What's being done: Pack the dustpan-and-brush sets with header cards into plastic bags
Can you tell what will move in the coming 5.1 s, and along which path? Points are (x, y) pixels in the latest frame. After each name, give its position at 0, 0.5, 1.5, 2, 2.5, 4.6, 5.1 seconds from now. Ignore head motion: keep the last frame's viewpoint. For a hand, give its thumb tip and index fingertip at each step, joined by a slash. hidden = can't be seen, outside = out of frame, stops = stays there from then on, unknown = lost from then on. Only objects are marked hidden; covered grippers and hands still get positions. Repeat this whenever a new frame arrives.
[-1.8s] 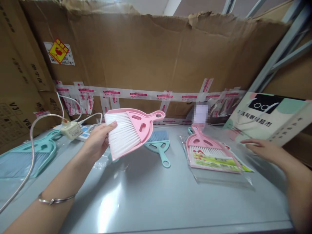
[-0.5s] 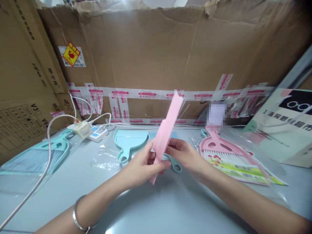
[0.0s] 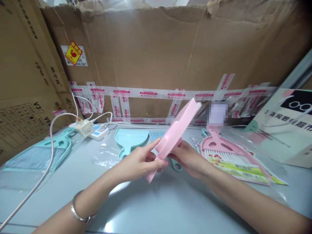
pink dustpan: (176, 130) (138, 112) (131, 135) (134, 136) stops
pink brush with white bristles: (180, 131) (200, 133) (167, 143) (170, 143) stops
clear plastic bag: (249, 154) (249, 154) (249, 154) (246, 153) (246, 152) (49, 141) (52, 140)
left hand: (168, 163)/(170, 148) (146, 136)/(148, 136) (124, 134)/(115, 125) (129, 131)/(125, 125) (131, 130)/(131, 127) (68, 114)/(57, 98) (156, 134)/(158, 128)
right hand: (161, 146)/(160, 153) (170, 141)/(175, 146) (173, 139)/(177, 143) (214, 141)/(217, 136) (239, 135)/(235, 128) (195, 130)/(192, 127) (212, 134)/(216, 137)

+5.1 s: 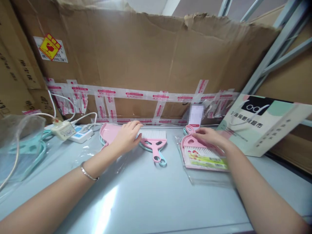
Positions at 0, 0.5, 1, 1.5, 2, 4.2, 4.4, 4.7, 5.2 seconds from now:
pink dustpan: (201, 150) (195, 136) (166, 132) (161, 122) (146, 125) (138, 137) (138, 136) (136, 134) (130, 135)
pink brush with white bristles: (199, 147) (194, 137) (166, 131) (162, 122) (146, 126) (140, 134) (139, 134) (139, 133) (134, 137)
green and yellow header card: (206, 159) (205, 164) (149, 200) (149, 181) stops
clear plastic bag: (206, 162) (200, 151) (169, 141) (163, 130) (146, 135) outside (2, 139) stops
left hand: (141, 134)/(143, 128) (139, 131)/(142, 128) (171, 197)/(165, 168) (148, 152)/(151, 138) (134, 124)/(135, 125) outside outside (113, 125)/(113, 118) (119, 138)/(123, 119)
right hand: (191, 133)/(194, 136) (196, 118)/(197, 122) (171, 114)/(172, 118) (168, 102)/(169, 106) (153, 104)/(154, 105) (154, 138)/(155, 135) (153, 137)/(155, 135) (153, 137)/(153, 135) (155, 131)/(157, 128)

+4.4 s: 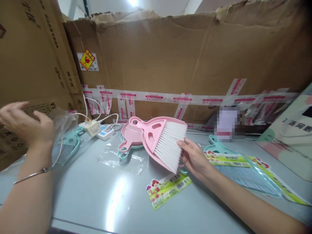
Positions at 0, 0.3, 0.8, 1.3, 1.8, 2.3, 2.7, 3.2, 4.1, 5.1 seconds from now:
pink dustpan: (162, 140) (162, 138) (156, 140) (157, 138) (158, 144) (138, 141) (131, 128) (139, 132) (136, 128) (132, 129)
pink brush with white bristles: (160, 137) (160, 136) (156, 139) (155, 137) (156, 140) (160, 123) (172, 119) (172, 127) (172, 138) (172, 138)
teal dustpan: (233, 167) (233, 167) (233, 167) (233, 167) (233, 167) (233, 167) (233, 167) (233, 167) (232, 167) (240, 147)
teal brush with blue bristles: (231, 165) (231, 165) (231, 165) (231, 165) (231, 165) (231, 165) (231, 165) (231, 165) (230, 164) (241, 145)
green and yellow header card: (228, 160) (228, 160) (228, 160) (228, 160) (228, 160) (228, 160) (228, 160) (226, 159) (224, 159) (239, 141)
clear plastic bag: (240, 175) (240, 175) (240, 175) (240, 175) (240, 175) (240, 175) (240, 175) (240, 175) (237, 176) (242, 154)
left hand: (47, 115)/(32, 102) (134, 126)/(134, 119) (140, 139)/(144, 121) (153, 146)/(155, 126) (155, 149)/(155, 129) (137, 129)/(136, 127) (127, 124)/(121, 121) (127, 138)/(134, 137) (132, 143)/(134, 132) (141, 137)/(142, 128)
right hand: (174, 142)/(176, 140) (174, 141)/(174, 139) (176, 135)/(178, 132) (152, 140)/(151, 137) (150, 143)/(149, 139) (160, 125)/(160, 130) (177, 124)/(173, 126) unknown

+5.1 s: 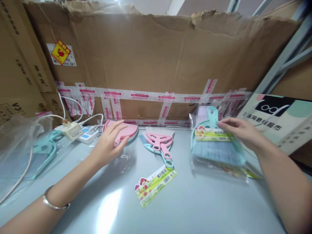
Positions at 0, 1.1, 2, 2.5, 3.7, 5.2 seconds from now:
teal dustpan: (214, 140) (130, 129) (142, 145) (175, 124) (141, 151) (130, 142)
teal brush with blue bristles: (214, 138) (130, 129) (142, 144) (175, 122) (142, 148) (130, 141)
green and yellow header card: (214, 135) (128, 128) (145, 143) (179, 123) (148, 150) hidden
clear plastic bag: (215, 146) (132, 134) (98, 116) (63, 109) (47, 130) (47, 130)
left hand: (127, 137)/(129, 128) (119, 124)/(122, 124) (52, 115)/(76, 110) (12, 107)/(28, 107) (108, 121)/(107, 113) (128, 133)/(128, 127)
right hand: (214, 125)/(218, 126) (153, 141)/(155, 137) (158, 147)/(158, 141) (188, 130)/(189, 121) (159, 152)/(159, 147) (166, 137)/(166, 132)

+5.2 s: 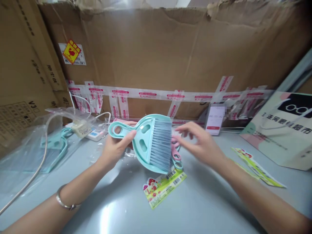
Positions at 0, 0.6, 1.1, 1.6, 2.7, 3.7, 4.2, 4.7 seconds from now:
teal dustpan: (152, 143) (149, 153) (117, 122) (82, 111) (152, 162) (143, 149) (151, 166) (149, 161)
teal brush with blue bristles: (152, 142) (150, 151) (173, 118) (201, 160) (150, 153) (140, 140) (149, 157) (148, 156)
left hand: (138, 131)/(137, 125) (148, 150)/(147, 135) (107, 118)/(99, 107) (50, 89)/(68, 94) (135, 136)/(135, 129) (136, 134)/(133, 124) (146, 145)/(145, 133) (146, 144)/(147, 133)
right hand: (177, 136)/(177, 132) (142, 148)/(142, 144) (177, 119)/(173, 118) (189, 148)/(196, 147) (145, 137)/(151, 134) (158, 117)/(162, 110) (161, 137)/(160, 145) (171, 119)/(157, 130)

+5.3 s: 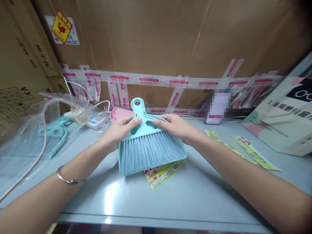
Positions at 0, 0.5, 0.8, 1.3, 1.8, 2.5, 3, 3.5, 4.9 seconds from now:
teal dustpan: (149, 140) (152, 134) (150, 139) (123, 114) (139, 145) (147, 151) (147, 138) (152, 127) (180, 139)
teal brush with blue bristles: (146, 135) (150, 130) (148, 137) (120, 112) (137, 141) (145, 146) (145, 135) (151, 126) (178, 136)
green and yellow header card: (163, 174) (163, 174) (163, 174) (160, 173) (151, 140) (143, 141) (143, 129) (149, 125) (178, 139)
clear plastic bag: (58, 112) (58, 112) (58, 112) (58, 112) (58, 112) (58, 112) (58, 112) (58, 112) (115, 86)
left hand: (144, 119)/(145, 121) (153, 117)/(150, 115) (150, 117)/(149, 117) (111, 101)/(111, 100) (136, 121)/(136, 124) (143, 137)/(142, 131) (140, 130)/(140, 122) (145, 132)/(145, 121) (107, 97)/(75, 72)
right hand: (150, 120)/(149, 125) (156, 118)/(155, 119) (154, 120)/(152, 120) (167, 180)/(158, 163) (153, 135)/(150, 140) (144, 132)/(149, 117) (162, 131)/(159, 128) (177, 117)/(164, 120) (190, 139)/(179, 131)

